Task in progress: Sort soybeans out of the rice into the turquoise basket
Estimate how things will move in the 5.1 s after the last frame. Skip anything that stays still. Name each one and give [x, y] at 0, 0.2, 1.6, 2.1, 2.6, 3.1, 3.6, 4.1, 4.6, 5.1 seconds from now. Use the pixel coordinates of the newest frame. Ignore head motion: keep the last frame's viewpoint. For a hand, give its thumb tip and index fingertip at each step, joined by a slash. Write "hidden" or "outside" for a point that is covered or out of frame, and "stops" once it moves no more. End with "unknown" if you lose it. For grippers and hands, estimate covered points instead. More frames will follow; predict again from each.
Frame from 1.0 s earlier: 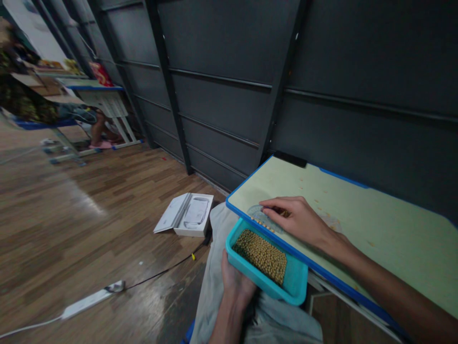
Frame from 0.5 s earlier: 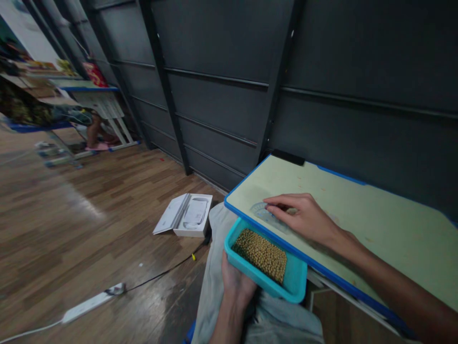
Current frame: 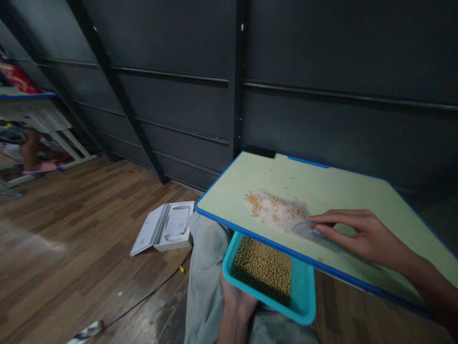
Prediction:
turquoise plastic basket: [268, 273] [286, 286] [266, 274] stops
clear plastic protractor: [309, 232] [318, 242] [327, 208] [320, 211] [325, 213] [326, 209] [301, 171] [274, 169] [272, 184] [273, 183]
left hand: [242, 253]/[249, 242] [255, 257]/[264, 247] [241, 255]/[245, 238] unknown
right hand: [319, 230]/[307, 222] [329, 242]/[314, 234] [331, 202]/[320, 196] [325, 203]/[314, 194] [328, 203]/[317, 197] [331, 198]/[321, 189] [301, 163]/[297, 163] [271, 163]/[268, 164] [270, 178]/[267, 179] [270, 177]/[266, 177]

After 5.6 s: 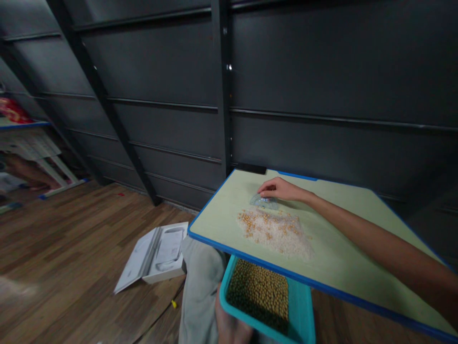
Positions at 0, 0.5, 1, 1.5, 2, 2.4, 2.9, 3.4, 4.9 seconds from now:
turquoise plastic basket: [267, 299] [267, 299] [266, 298] [259, 288] [257, 287] [253, 285] [253, 285] [253, 285] [258, 291]
clear plastic protractor: [264, 202] [263, 208] [264, 208] [265, 211] [269, 215] [283, 187] [283, 197] [283, 213] [270, 229]
left hand: [234, 277]/[242, 263] [235, 275]/[242, 262] [237, 275]/[239, 262] [230, 277]/[232, 265] [227, 276]/[231, 264] [224, 276]/[227, 264] [225, 277]/[227, 263] [225, 278]/[226, 262] [231, 277]/[235, 265]
right hand: [261, 197]/[258, 197] [260, 202]/[259, 204] [262, 203]/[260, 204] [263, 205]/[260, 207] [267, 205]/[262, 205] [282, 180]/[279, 180] [279, 191]/[277, 192] [278, 205]/[275, 206] [274, 222]/[266, 219]

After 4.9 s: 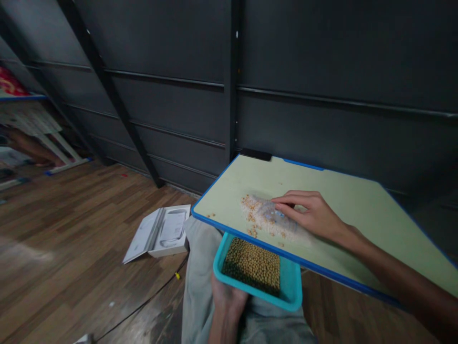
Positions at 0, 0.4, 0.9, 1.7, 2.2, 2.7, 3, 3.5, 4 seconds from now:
clear plastic protractor: [274, 213] [265, 215] [256, 221] [253, 224] [251, 225] [251, 226] [251, 225] [253, 222] [265, 229]
right hand: [279, 207]/[271, 203] [268, 209]/[258, 205] [261, 218]/[251, 213] [257, 221]/[246, 215] [256, 221]/[245, 216] [256, 222]/[245, 217] [256, 222]/[245, 217] [258, 218]/[247, 214] [267, 222]/[259, 219]

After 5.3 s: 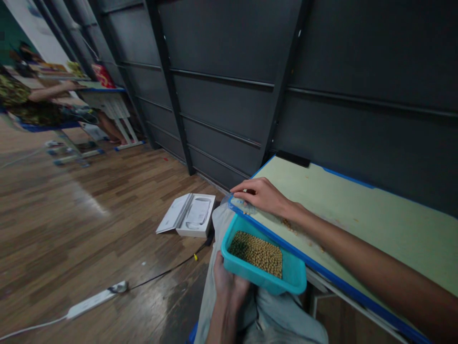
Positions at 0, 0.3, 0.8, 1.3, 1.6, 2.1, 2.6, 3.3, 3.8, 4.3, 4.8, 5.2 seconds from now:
turquoise plastic basket: [263, 255] [263, 255] [263, 255] [263, 255] [266, 256] [273, 261] [273, 263] [274, 265] [276, 266] [275, 265] [285, 278] [281, 274]
clear plastic protractor: [242, 203] [243, 206] [256, 208] [266, 204] [277, 208] [292, 213] [289, 217] [282, 225] [286, 223] [299, 212] [314, 221] [309, 223]
left hand: [230, 244]/[239, 237] [230, 244]/[239, 236] [230, 242]/[241, 235] [233, 242]/[242, 236] [235, 243]/[244, 237] [243, 245]/[252, 239] [242, 246]/[249, 241] [244, 246]/[252, 238] [245, 247]/[252, 238] [246, 248]/[251, 242] [256, 256]/[262, 247] [252, 251]/[257, 240]
right hand: [235, 194]/[228, 193] [236, 201]/[228, 201] [257, 200]/[249, 199] [267, 196]/[259, 197] [282, 198]/[273, 197] [296, 206]/[286, 202] [291, 210]/[282, 205] [286, 218]/[277, 213] [289, 216]/[280, 212] [303, 208]/[293, 204] [318, 216]/[306, 210] [312, 218]/[300, 211]

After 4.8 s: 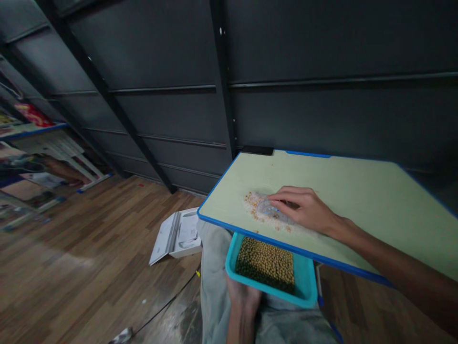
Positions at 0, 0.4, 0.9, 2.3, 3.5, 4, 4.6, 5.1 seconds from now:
turquoise plastic basket: [271, 268] [268, 265] [270, 265] [266, 262] [265, 262] stops
clear plastic protractor: [273, 209] [270, 213] [265, 216] [256, 224] [251, 225] [267, 221] [266, 225] [270, 217]
left hand: [241, 257]/[245, 246] [236, 253]/[240, 241] stops
right hand: [275, 204]/[265, 202] [271, 207]/[260, 204] [265, 210]/[255, 206] [259, 218]/[250, 215] [253, 218]/[244, 214] [270, 216]/[261, 212] [268, 220]/[258, 217] [271, 213]/[259, 210]

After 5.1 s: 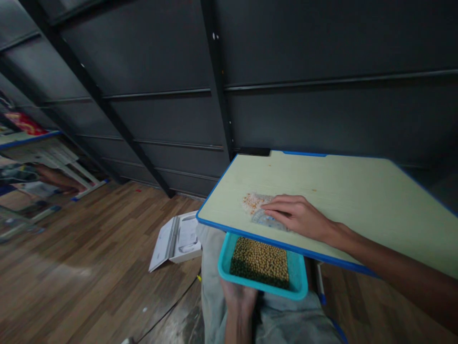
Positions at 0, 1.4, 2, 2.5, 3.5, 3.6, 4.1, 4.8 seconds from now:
clear plastic protractor: [268, 218] [272, 222] [270, 224] [271, 225] [274, 207] [278, 196] [282, 191] [274, 205]
right hand: [269, 214]/[257, 211] [273, 214]/[265, 213] [272, 217]/[263, 216] [271, 219]/[262, 218] [278, 201]/[268, 200] [282, 191]/[274, 190] [285, 184]/[277, 183] [275, 198]/[268, 198]

